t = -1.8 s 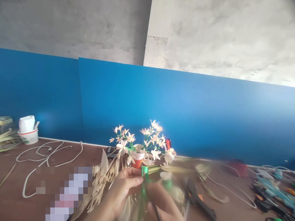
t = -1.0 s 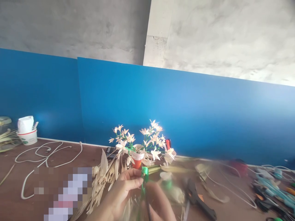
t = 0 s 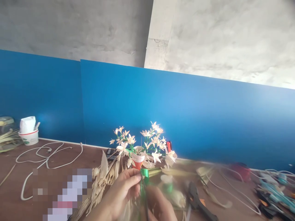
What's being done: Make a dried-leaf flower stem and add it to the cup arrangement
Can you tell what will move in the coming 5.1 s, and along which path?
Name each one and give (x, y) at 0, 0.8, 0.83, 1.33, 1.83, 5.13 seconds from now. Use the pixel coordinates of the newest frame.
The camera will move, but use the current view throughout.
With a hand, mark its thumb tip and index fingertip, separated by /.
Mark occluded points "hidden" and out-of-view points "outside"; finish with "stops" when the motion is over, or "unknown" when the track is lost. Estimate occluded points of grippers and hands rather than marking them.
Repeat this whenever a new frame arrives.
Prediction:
shiny green ribbon: (144, 184) (142, 184) (142, 184) (143, 186) (144, 186) (141, 207)
left hand: (144, 175)/(142, 177) (143, 174)/(141, 174) (143, 174)/(141, 174) (144, 176)/(142, 178) (145, 179)/(143, 179) (141, 182)/(146, 184)

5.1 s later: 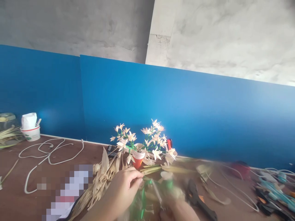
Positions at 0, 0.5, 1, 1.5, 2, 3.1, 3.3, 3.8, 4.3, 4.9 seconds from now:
dried-leaf flower sprig with green stem: (134, 187) (123, 155) (134, 147) (135, 149) (153, 161) (151, 159) (151, 159) (149, 158) (150, 158) (146, 162)
left hand: (141, 178)/(146, 180) (136, 174)/(145, 169) (141, 165)/(143, 170) (142, 169)/(140, 177) (153, 188)/(148, 192) (153, 178)/(150, 184) (152, 177)/(150, 184) (150, 174)/(149, 179) (151, 175)/(152, 180) (145, 168)/(142, 173)

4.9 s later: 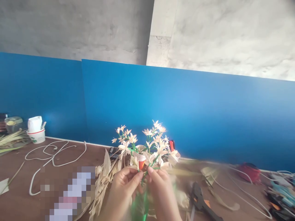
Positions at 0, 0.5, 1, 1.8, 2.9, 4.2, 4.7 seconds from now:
dried-leaf flower sprig with green stem: (147, 165) (147, 163) (148, 162) (146, 163) (141, 166) (141, 169) (142, 170)
left hand: (146, 172)/(143, 177) (143, 170)/(142, 170) (141, 169)/(142, 161) (142, 172)/(137, 158) (137, 170)/(137, 169) (137, 173)/(139, 178) (140, 173)/(142, 177)
right hand: (149, 166)/(149, 179) (146, 167)/(146, 182) (148, 167)/(149, 178) (138, 177)/(140, 187) (133, 183)/(136, 193) (143, 173)/(140, 181) (145, 174)/(145, 182)

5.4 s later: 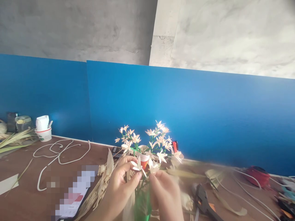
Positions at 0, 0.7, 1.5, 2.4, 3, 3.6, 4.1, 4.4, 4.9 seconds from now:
dried-leaf flower sprig with green stem: (145, 168) (145, 173) (141, 166) (139, 165) (149, 159) (151, 163) (150, 164) (148, 166) (149, 163)
left hand: (140, 169)/(142, 173) (142, 176)/(147, 177) (139, 167)/(139, 173) (135, 161)/(135, 162) (136, 160)/(132, 153) (149, 173)/(148, 176) (150, 174)/(148, 174) (148, 171)/(145, 173) (149, 174)/(150, 173)
right hand: (150, 171)/(150, 181) (156, 176)/(148, 174) (158, 171)/(157, 169) (139, 190)/(136, 186) (151, 172)/(149, 172) (147, 175)/(147, 174) (152, 168)/(152, 178) (153, 168)/(151, 176) (144, 173)/(146, 185)

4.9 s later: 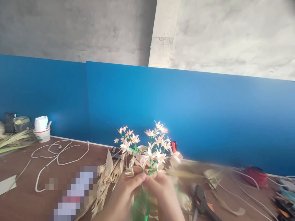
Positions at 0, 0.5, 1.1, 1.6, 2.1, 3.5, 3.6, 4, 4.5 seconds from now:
left hand: (148, 174)/(149, 173) (143, 170)/(144, 169) (151, 178)/(150, 175) (155, 181)/(154, 177) (149, 177)/(148, 185) (156, 183)/(154, 183) (157, 184)/(154, 185) (149, 172)/(149, 172) (150, 173)/(148, 175)
right hand: (143, 173)/(145, 185) (145, 172)/(146, 187) (154, 168)/(152, 182) (152, 169)/(153, 179) (156, 170)/(157, 174) (151, 165)/(149, 167) (152, 165)/(149, 167) (151, 166)/(147, 168) (149, 168)/(147, 167)

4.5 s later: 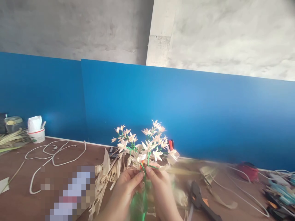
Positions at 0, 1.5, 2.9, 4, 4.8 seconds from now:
dried-leaf flower sprig with green stem: (146, 161) (152, 159) (152, 160) (149, 161) (147, 161)
left hand: (146, 171)/(145, 173) (155, 184)/(154, 191) (156, 190)/(148, 195) (157, 188)/(147, 193) (145, 171)/(143, 177)
right hand: (146, 166)/(144, 165) (153, 163)/(152, 165) (154, 163)/(153, 171) (151, 166)/(149, 167) (151, 165)/(147, 168)

